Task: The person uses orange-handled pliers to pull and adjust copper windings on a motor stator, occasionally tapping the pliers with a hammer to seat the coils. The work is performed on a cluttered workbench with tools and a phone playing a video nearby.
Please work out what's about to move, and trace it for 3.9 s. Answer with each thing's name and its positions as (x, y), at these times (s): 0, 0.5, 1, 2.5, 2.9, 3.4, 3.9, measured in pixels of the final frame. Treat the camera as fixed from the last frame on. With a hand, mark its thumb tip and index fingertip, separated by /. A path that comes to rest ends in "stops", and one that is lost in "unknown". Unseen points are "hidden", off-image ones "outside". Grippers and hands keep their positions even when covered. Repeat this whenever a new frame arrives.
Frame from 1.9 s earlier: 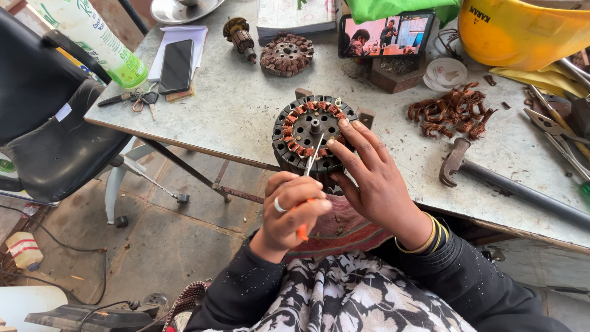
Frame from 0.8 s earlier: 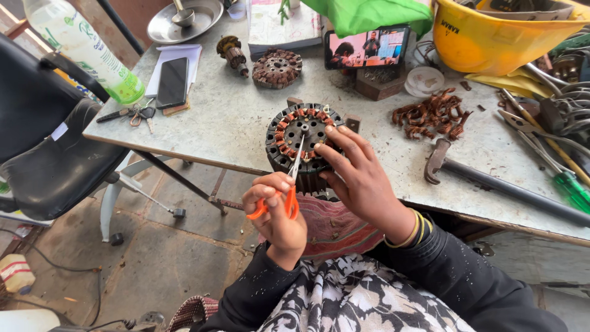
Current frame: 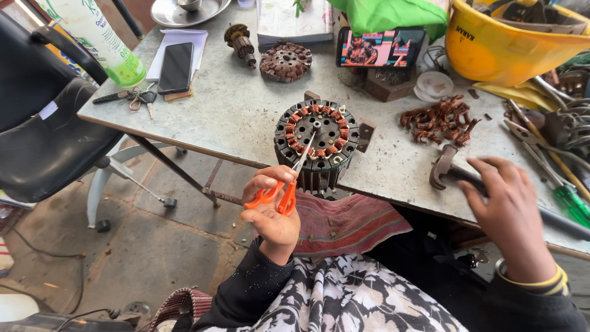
claw hammer with dark handle: (493, 191) (493, 186) (493, 186) (374, 167) (373, 172) (378, 168) (384, 167)
left hand: (243, 216)/(274, 181) (306, 221)/(261, 176) (272, 219)/(275, 181) (273, 213)/(290, 182) (272, 212)/(290, 183) (277, 215)/(294, 188) (271, 215)/(290, 188)
right hand: (460, 185)/(470, 160) (480, 187)/(491, 177) (479, 185)/(489, 175) (369, 164)/(351, 133) (371, 158)/(353, 122) (369, 166)/(352, 131) (368, 163)/(356, 128)

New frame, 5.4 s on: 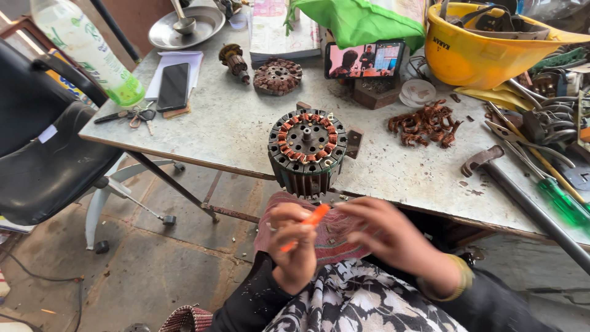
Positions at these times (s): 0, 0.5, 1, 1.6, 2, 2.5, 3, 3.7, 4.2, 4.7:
orange-handled scissors: (316, 217) (339, 205) (296, 190) (284, 183) (278, 184) (270, 199) (279, 198) (277, 194) (274, 194) (271, 194)
black motor stator with copper windings: (307, 148) (307, 148) (307, 148) (311, 145) (305, 146) (299, 151) (298, 150) stops
left hand: (315, 230)/(312, 227) (324, 225)/(321, 199) (260, 224)/(260, 202) (251, 209)/(250, 188) (245, 208)/(245, 186) (258, 220)/(258, 197) (297, 246)/(313, 228) (290, 238)/(305, 222) (290, 234)/(300, 222) (291, 231)/(296, 222)
right hand: (354, 243)/(344, 210) (348, 221)/(341, 223) (345, 197)/(344, 174) (342, 163)/(345, 151) (326, 169)/(333, 160) (309, 182)/(316, 172) (309, 184)/(313, 173) (306, 188)/(312, 175) (303, 187)/(309, 175) (302, 188)/(306, 174)

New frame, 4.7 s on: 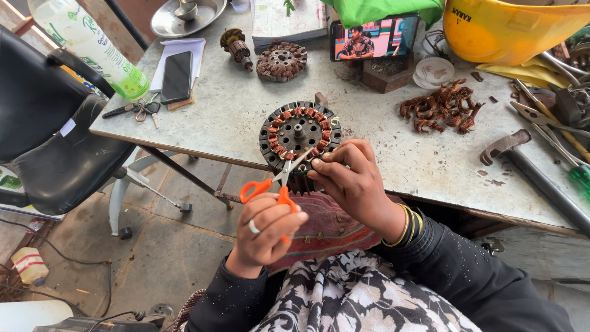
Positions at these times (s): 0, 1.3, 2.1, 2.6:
orange-handled scissors: (279, 184) (284, 198) (285, 194) (287, 193)
left hand: (300, 220)/(305, 211) (285, 223)/(290, 202) (302, 200)/(280, 193) (299, 227)/(286, 193)
right hand: (312, 176)/(316, 163) (302, 155)/(304, 137) (296, 153)/(294, 134) (299, 151)/(293, 129)

